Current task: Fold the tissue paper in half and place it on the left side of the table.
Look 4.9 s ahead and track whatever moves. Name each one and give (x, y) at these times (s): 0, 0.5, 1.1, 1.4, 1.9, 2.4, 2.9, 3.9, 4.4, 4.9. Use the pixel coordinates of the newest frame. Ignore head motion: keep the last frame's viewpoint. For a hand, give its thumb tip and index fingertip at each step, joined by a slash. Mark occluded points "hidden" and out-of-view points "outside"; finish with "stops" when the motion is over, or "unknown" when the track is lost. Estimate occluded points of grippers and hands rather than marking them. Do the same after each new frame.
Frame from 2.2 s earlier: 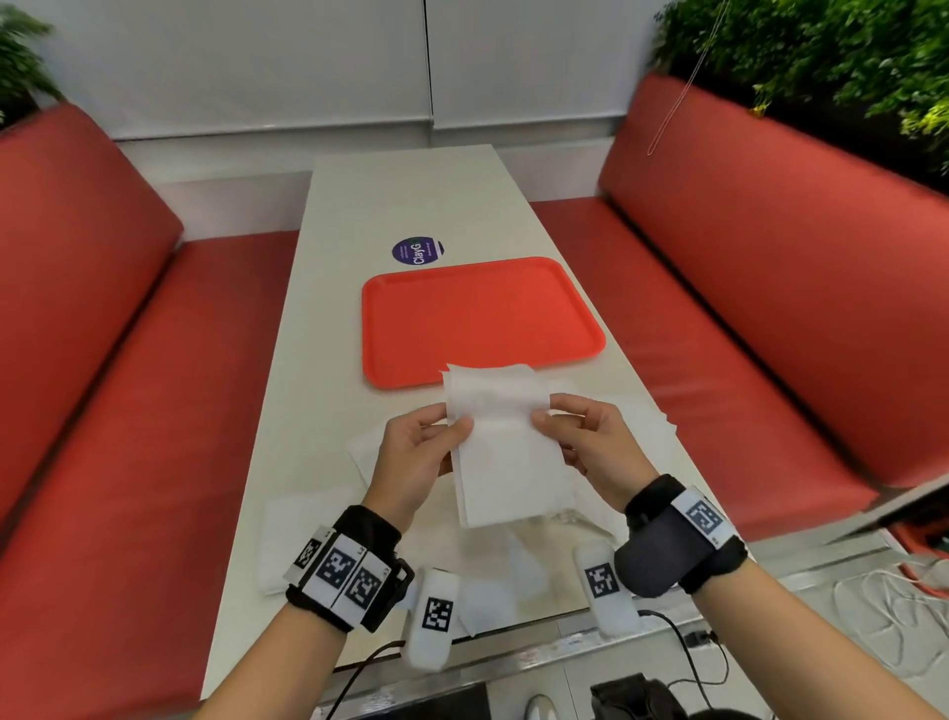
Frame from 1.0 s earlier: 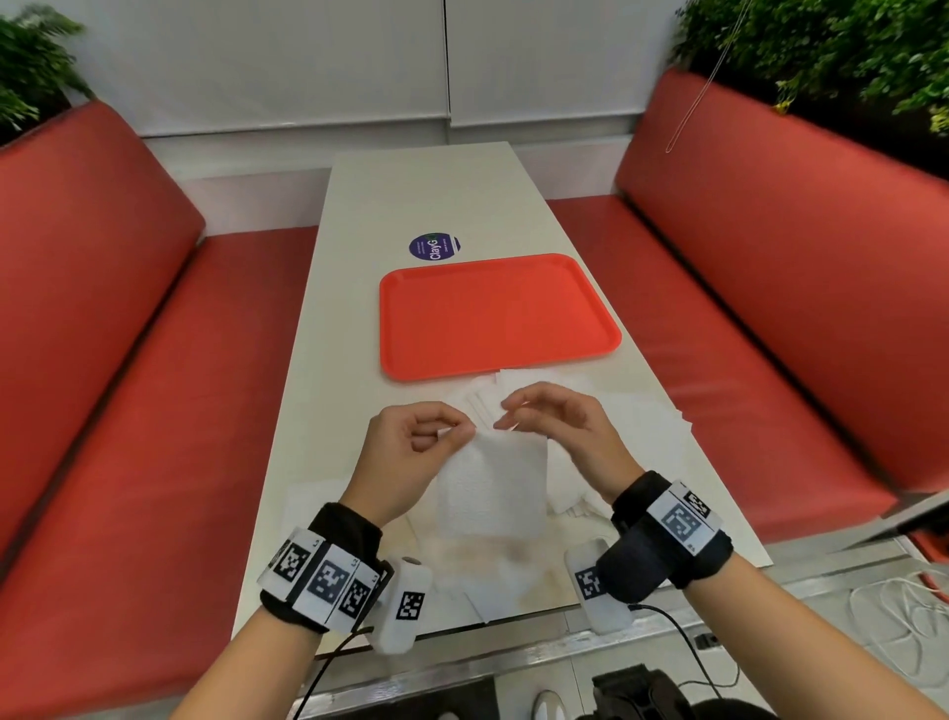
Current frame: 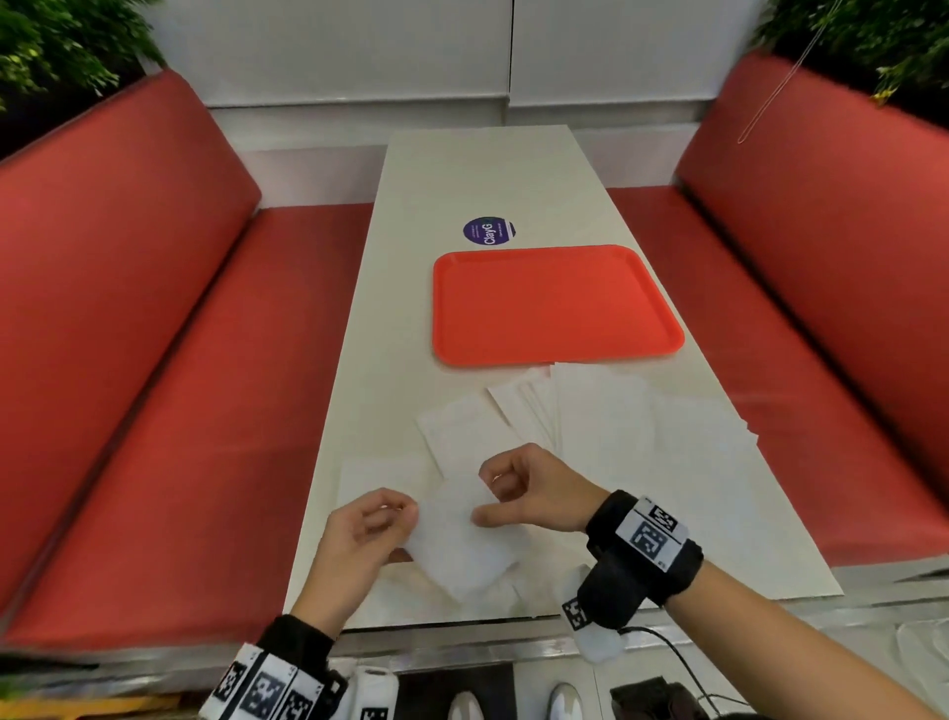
white tissue paper: (464, 537) (358, 441) (371, 490) (373, 496) (372, 488) stops
white tissue paper: (602, 420) (602, 420) (602, 420) (602, 420) (602, 420) (607, 426) (601, 415) (527, 440) (540, 445) (538, 455)
left hand: (422, 510)/(418, 514) (320, 457)/(332, 441) (350, 499)/(355, 483) (351, 513)/(359, 495) (543, 436)/(552, 430) (589, 437)/(559, 417) (586, 398)/(581, 382) (511, 406)/(514, 409) (492, 411)/(511, 401) (485, 414)/(485, 434)
right hand: (473, 516)/(512, 503) (424, 432)/(401, 429) (401, 503)/(394, 475) (405, 508)/(398, 475) (594, 454)/(600, 436) (614, 459)/(621, 437) (630, 416)/(643, 390) (561, 409)/(590, 359) (568, 413)/(562, 402) (586, 412)/(580, 424)

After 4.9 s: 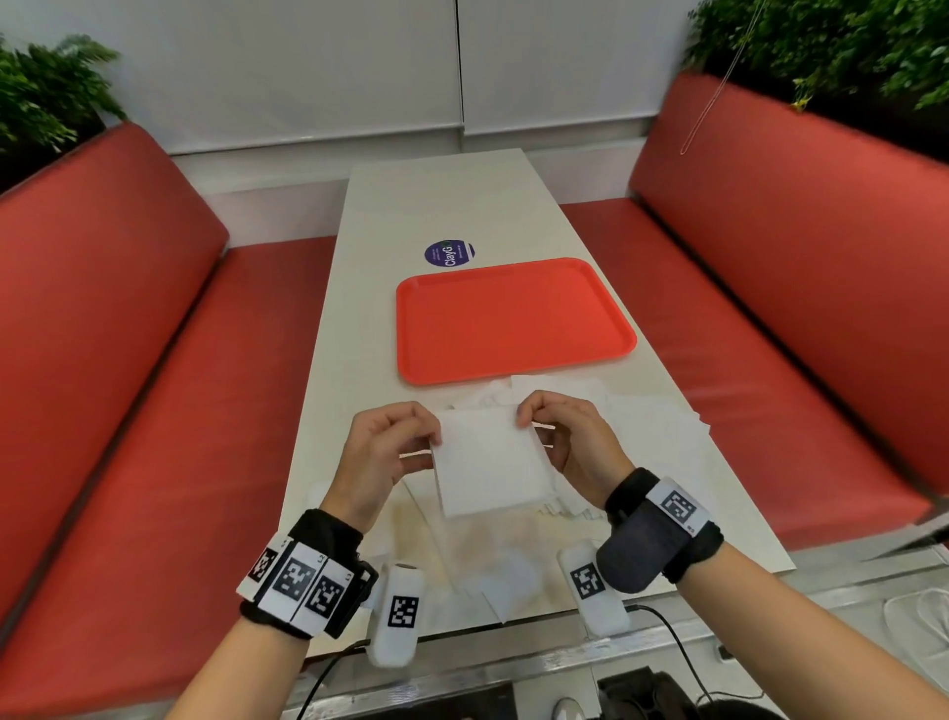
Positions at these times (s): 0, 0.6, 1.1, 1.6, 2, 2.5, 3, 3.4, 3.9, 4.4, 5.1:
white tissue paper: (491, 460) (495, 484) (472, 479) (421, 453) (347, 435) (340, 518) (346, 520) (331, 509) stops
white tissue paper: hidden hidden hidden hidden (546, 425) (546, 425) (546, 425) (546, 425) (566, 432) (557, 430) (501, 450)
left hand: (433, 426)/(435, 444) (473, 438)/(455, 416) (446, 421)/(446, 426) (392, 408)/(392, 414) (330, 448)/(316, 446) (328, 523)/(325, 504) (331, 535)/(325, 523) (425, 460)/(427, 458) (564, 452)/(504, 408) (547, 408)/(530, 406) (465, 418)/(469, 423)
right hand: (534, 416)/(527, 427) (480, 433)/(484, 432) (498, 424)/(499, 423) (481, 407)/(470, 409) (389, 444)/(388, 444) (367, 536)/(359, 502) (370, 543)/(368, 505) (472, 482)/(477, 456) (615, 479)/(608, 459) (609, 425)/(604, 426) (516, 411)/(504, 417)

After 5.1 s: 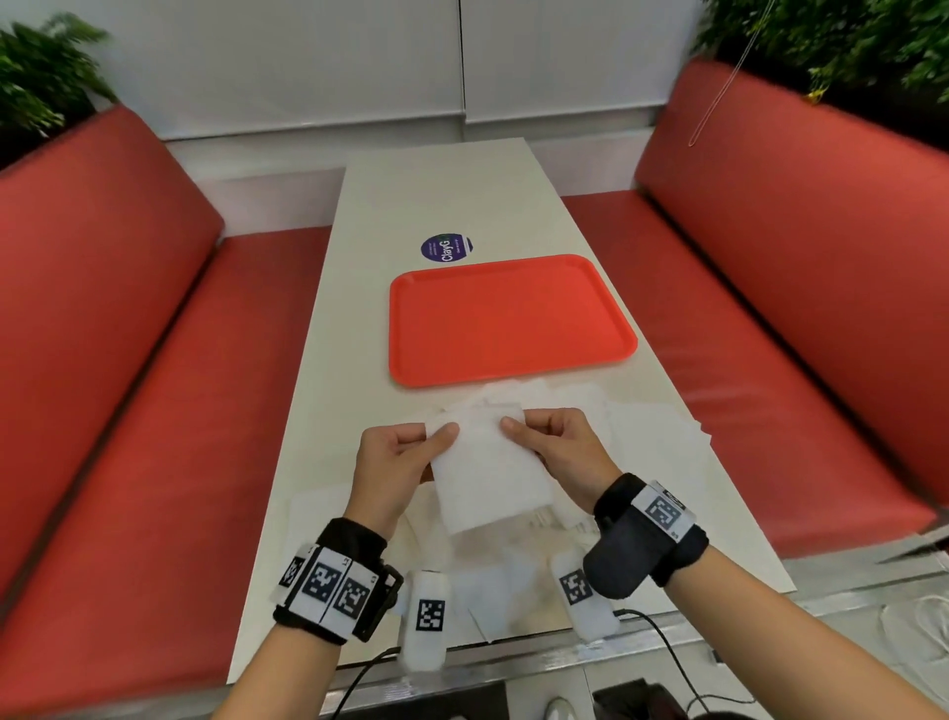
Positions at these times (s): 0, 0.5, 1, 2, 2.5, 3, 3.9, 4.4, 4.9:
white tissue paper: (488, 466) (485, 461) (469, 473) (445, 518) (360, 490) (310, 501) (327, 528) stops
left hand: (452, 430)/(456, 435) (418, 437)/(436, 439) (428, 452)/(401, 465) (411, 439)/(415, 450) (312, 437)/(315, 443) (284, 520)/(273, 508) (348, 485)/(349, 480) (602, 476)/(605, 463) (606, 496)/(616, 470)
right hand: (506, 423)/(494, 428) (504, 429)/(506, 433) (518, 420)/(499, 429) (458, 458)/(460, 455) (446, 414)/(414, 436) (351, 506)/(342, 479) (449, 483)/(450, 467) (620, 501)/(657, 464) (666, 471)/(676, 480)

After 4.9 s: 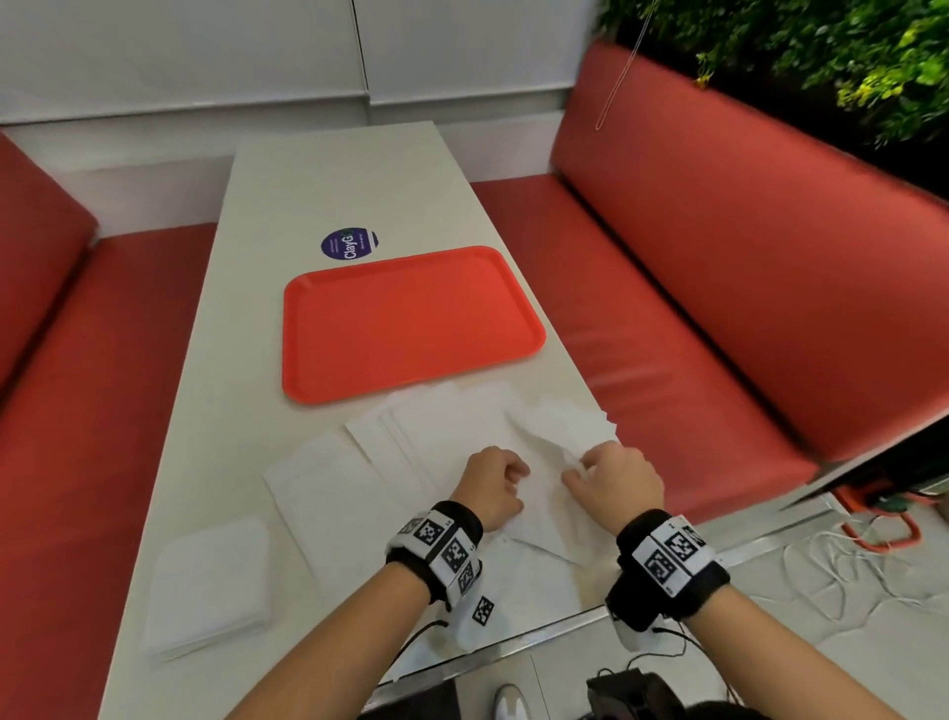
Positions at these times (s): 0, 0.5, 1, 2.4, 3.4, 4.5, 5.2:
white tissue paper: (564, 454) (504, 466) (390, 506) (358, 511) (308, 574) (155, 625) (152, 616)
left hand: (516, 501)/(525, 473) (458, 425)/(478, 450) (368, 491)/(357, 486) (325, 466)/(327, 451) (339, 499)/(289, 507) (165, 505)/(162, 523) (198, 577)/(184, 558)
right hand: (571, 469)/(581, 477) (521, 445)/(521, 396) (437, 460)/(457, 465) (417, 448)/(412, 440) (315, 469)/(327, 459) (277, 524)/(272, 500) (244, 582)/(237, 557)

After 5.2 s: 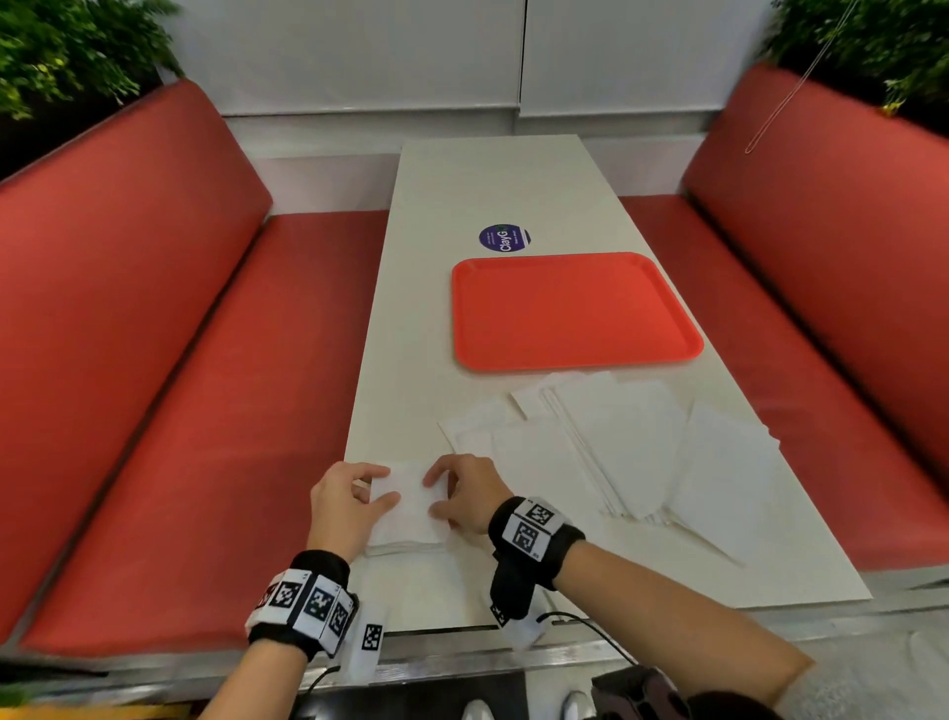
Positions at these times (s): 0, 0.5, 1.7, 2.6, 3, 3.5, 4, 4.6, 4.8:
white tissue paper: (540, 469) (540, 469) (568, 443) (580, 374) (584, 412) (580, 428) (590, 455) (555, 483) (556, 494)
left hand: (399, 493)/(391, 475) (497, 483)/(499, 467) (529, 427)/(510, 420) (507, 368)/(533, 399) (554, 424)/(542, 388) (535, 412)/(535, 403) (521, 422)/(545, 424) (543, 453)/(514, 426) (546, 452)/(528, 401)
right hand: (435, 506)/(428, 485) (565, 499)/(574, 468) (580, 444)/(573, 407) (647, 361)/(595, 396) (610, 400)/(598, 391) (607, 407)/(597, 410) (614, 417)/(614, 412) (557, 426)/(551, 419) (540, 440)/(543, 441)

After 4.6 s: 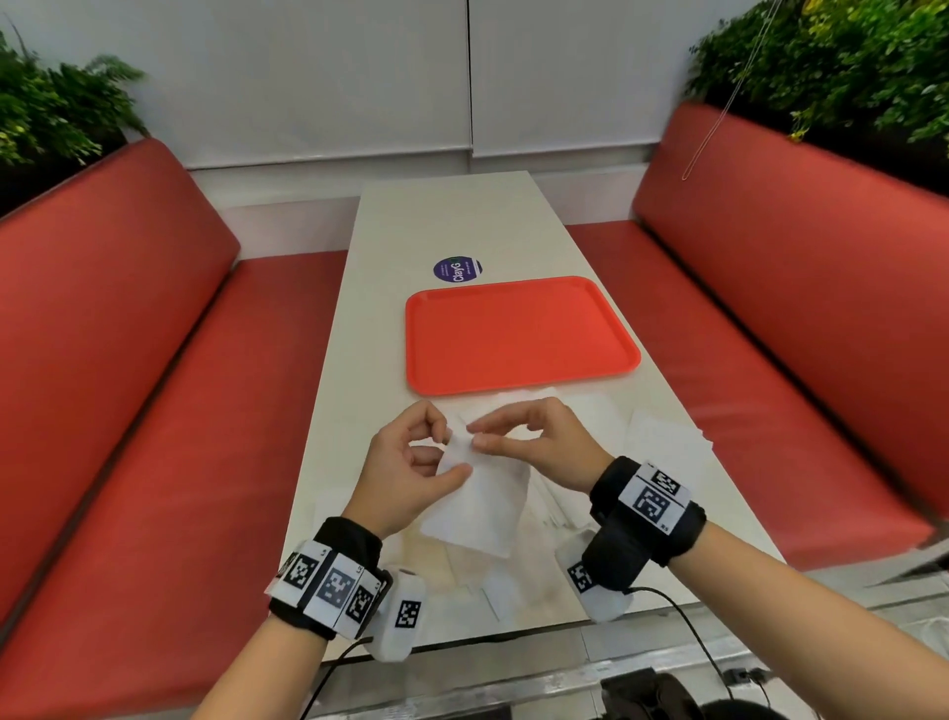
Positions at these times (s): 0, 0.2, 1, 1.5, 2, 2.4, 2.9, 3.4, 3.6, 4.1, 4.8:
white tissue paper: (479, 493) (482, 504) (378, 527) (358, 532) (342, 527) (342, 527) (342, 527) (342, 527) (342, 527) (342, 527) hidden
white tissue paper: hidden hidden (562, 445) (562, 445) (562, 445) (562, 445) (555, 449) (545, 418) (523, 435) (469, 449) (500, 418)
white tissue paper: hidden hidden hidden hidden hidden hidden (565, 456) (559, 416) (563, 435) (566, 458) hidden
left hand: (467, 466)/(436, 442) (468, 464)/(450, 418) (336, 502)/(309, 492) (329, 524)/(331, 509) (412, 477)/(417, 469) (551, 469)/(527, 444) (551, 437)/(539, 434) (567, 438)/(538, 444) (541, 436)/(509, 446) (461, 428)/(453, 417) (453, 411)/(461, 407)
right hand: (477, 439)/(475, 433) (463, 454)/(469, 455) (396, 518)/(418, 494) (369, 523)/(376, 504) (478, 477)/(485, 467) (567, 460)/(593, 430) (554, 452)/(570, 432) (547, 424)/(551, 413) (570, 418)/(558, 421) (591, 427)/(598, 409) (518, 393)/(511, 403)

